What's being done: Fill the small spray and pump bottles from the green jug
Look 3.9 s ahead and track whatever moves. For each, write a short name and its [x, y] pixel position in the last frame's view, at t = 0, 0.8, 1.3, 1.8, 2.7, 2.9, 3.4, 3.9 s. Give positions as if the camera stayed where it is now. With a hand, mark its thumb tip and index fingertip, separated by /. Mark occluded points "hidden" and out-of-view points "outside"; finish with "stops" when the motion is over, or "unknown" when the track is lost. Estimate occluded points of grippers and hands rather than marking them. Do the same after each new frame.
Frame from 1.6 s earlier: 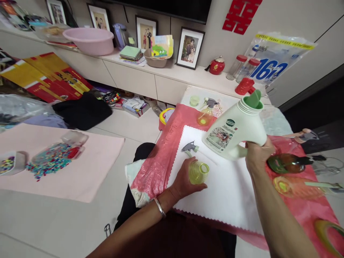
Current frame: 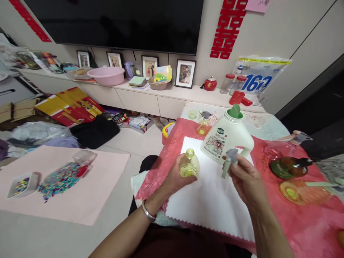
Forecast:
small yellow ribbed bottle: [189, 165] [200, 176] stops
grey trigger spray head: [230, 159] [212, 163] [206, 169] [204, 165] [209, 162] [209, 164] stops
left hand: [197, 178]/[187, 156] [210, 191]/[200, 164] [208, 187]/[200, 163] unknown
right hand: [229, 162]/[226, 154] [212, 165]/[211, 156] [206, 171]/[203, 164] [205, 174]/[202, 164] [206, 172]/[203, 164] [201, 172]/[204, 166] [202, 171]/[205, 165] [205, 173]/[205, 164]

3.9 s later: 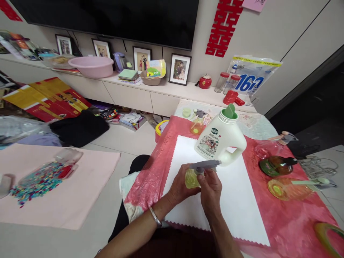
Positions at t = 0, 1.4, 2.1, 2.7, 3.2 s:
right hand: [198, 174]/[199, 165] [199, 174]/[198, 164] [199, 174]/[196, 162] [197, 174]/[193, 166] [202, 182]/[194, 168]

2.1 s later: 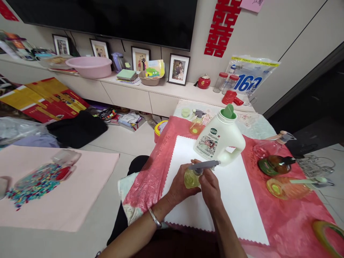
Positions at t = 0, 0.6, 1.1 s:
right hand: [198, 174]/[195, 162] [196, 174]/[193, 167] [201, 183]/[193, 169]

